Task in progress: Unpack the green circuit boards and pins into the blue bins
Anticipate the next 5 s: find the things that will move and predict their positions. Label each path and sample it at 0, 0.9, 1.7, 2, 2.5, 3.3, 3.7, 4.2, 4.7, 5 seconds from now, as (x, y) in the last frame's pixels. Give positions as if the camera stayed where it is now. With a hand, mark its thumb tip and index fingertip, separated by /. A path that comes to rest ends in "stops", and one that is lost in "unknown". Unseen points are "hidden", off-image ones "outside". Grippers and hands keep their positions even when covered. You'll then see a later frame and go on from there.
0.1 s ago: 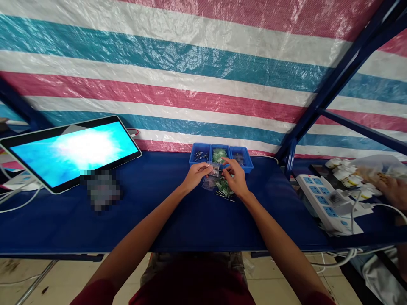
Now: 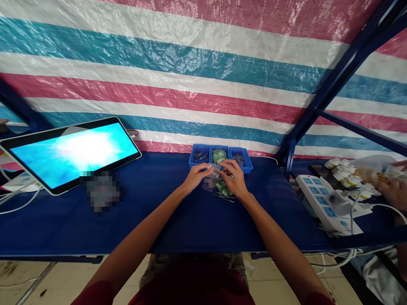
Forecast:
small clear plastic bag: (216, 170) (215, 173) (222, 172) (238, 159) stops
left hand: (214, 169)/(212, 173) (214, 174)/(214, 175) (207, 161)/(210, 169) (208, 167)/(208, 170) (213, 176)/(214, 176) (215, 175)/(216, 175) (212, 170)/(212, 173) (214, 171)/(212, 175) (215, 171)/(214, 172) (211, 167)/(214, 168)
right hand: (222, 171)/(217, 164) (218, 174)/(216, 172) (224, 167)/(225, 169) (238, 159)/(240, 156) (224, 177)/(222, 177) (220, 175)/(218, 177) (219, 172)/(217, 173) (219, 170)/(217, 174) (221, 169)/(219, 173) (221, 168)/(220, 174)

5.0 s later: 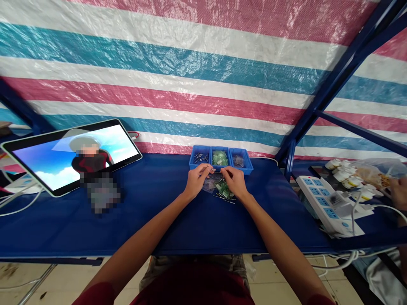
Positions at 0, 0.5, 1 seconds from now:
right hand: (221, 169)/(220, 175) (222, 169)/(220, 173) (215, 176)/(215, 177)

